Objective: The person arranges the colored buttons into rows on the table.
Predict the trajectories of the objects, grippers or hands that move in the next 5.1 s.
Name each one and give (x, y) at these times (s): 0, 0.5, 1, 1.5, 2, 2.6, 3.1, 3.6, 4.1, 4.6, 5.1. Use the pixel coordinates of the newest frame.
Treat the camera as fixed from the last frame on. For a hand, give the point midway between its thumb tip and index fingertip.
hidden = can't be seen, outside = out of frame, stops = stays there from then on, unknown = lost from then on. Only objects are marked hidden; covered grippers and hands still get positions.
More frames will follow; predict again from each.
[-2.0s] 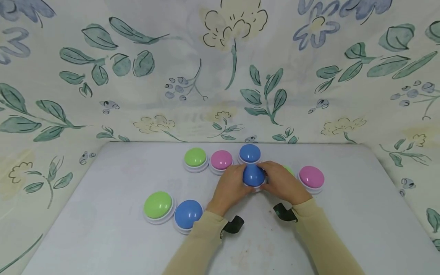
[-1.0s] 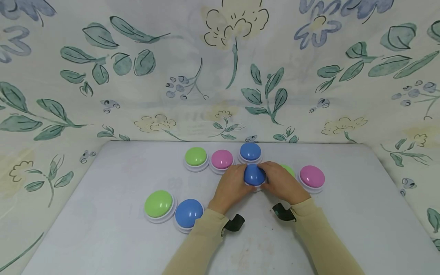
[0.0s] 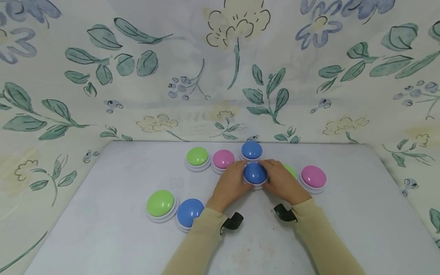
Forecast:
left hand: (238, 172) (223, 159) (209, 150) (204, 149) (204, 152) (209, 159) (206, 161) (206, 159) (205, 159) (206, 159) (209, 161)
right hand: (249, 172) (248, 169) (236, 165) (222, 160) stops

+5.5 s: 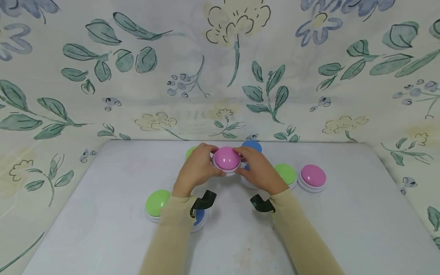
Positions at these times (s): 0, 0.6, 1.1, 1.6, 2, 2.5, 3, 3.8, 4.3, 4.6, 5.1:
pink button with white base: (227, 160) (225, 165) (226, 167) (228, 170) stops
left hand: (211, 162) (209, 167) (210, 170) (210, 172) (210, 172) (211, 173) (211, 173) (210, 174) (211, 168) (205, 161) (204, 152)
right hand: (222, 161) (221, 165) (222, 167) (222, 168) (223, 169) (223, 169) (223, 170) (222, 170) (222, 167) (222, 166) (228, 158)

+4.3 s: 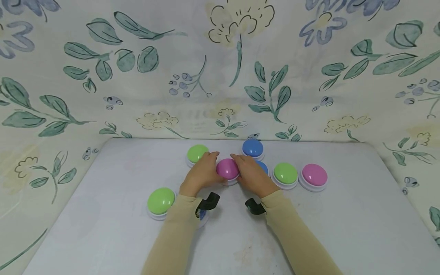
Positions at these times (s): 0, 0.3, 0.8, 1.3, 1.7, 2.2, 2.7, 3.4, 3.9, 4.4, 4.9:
left hand: (212, 166) (207, 160) (206, 151) (217, 146) (227, 139) (234, 137) (238, 141) (240, 149) (239, 151) (240, 151) (242, 146)
right hand: (223, 166) (223, 165) (229, 157) (241, 143) (242, 139) (247, 139) (248, 146) (246, 148) (246, 148) (246, 147) (248, 144)

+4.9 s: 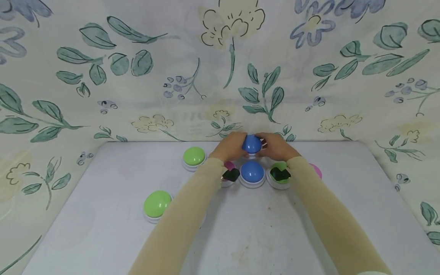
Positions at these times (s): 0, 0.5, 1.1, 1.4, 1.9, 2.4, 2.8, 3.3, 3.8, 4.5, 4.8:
blue button with white base: (252, 145) (254, 144) (259, 146) (262, 149) (269, 155) (274, 163) (281, 169) (290, 178) (297, 186) (306, 195) (309, 197)
left hand: (237, 147) (239, 144) (244, 146) (247, 149) (253, 154) (259, 162) (265, 168) (273, 176) (281, 183) (289, 192) (291, 194)
right hand: (244, 145) (246, 143) (252, 146) (255, 149) (261, 155) (268, 163) (274, 170) (282, 178) (289, 185) (298, 195) (300, 197)

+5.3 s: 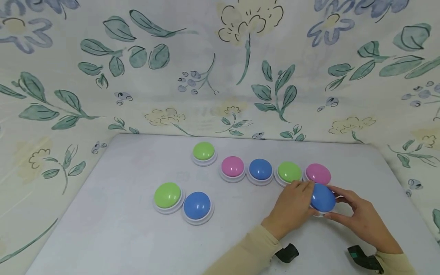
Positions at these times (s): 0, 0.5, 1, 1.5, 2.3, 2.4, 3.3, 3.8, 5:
left hand: (303, 195) (304, 197) (306, 200) (305, 200) (306, 202) (306, 202) (305, 196) (304, 192) (266, 183)
right hand: (312, 199) (313, 201) (315, 203) (317, 204) (317, 205) (317, 205) (319, 199) (316, 198) (275, 195)

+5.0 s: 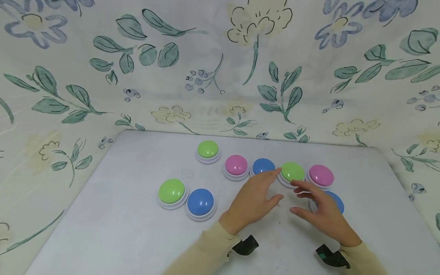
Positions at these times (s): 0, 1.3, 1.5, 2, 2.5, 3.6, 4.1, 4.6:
left hand: (269, 182) (208, 184) (199, 185) (191, 188) (191, 192) (188, 201) (188, 202) (193, 201)
right hand: (279, 194) (232, 196) (228, 195) (216, 195) (206, 195) (197, 200) (198, 200) (202, 199)

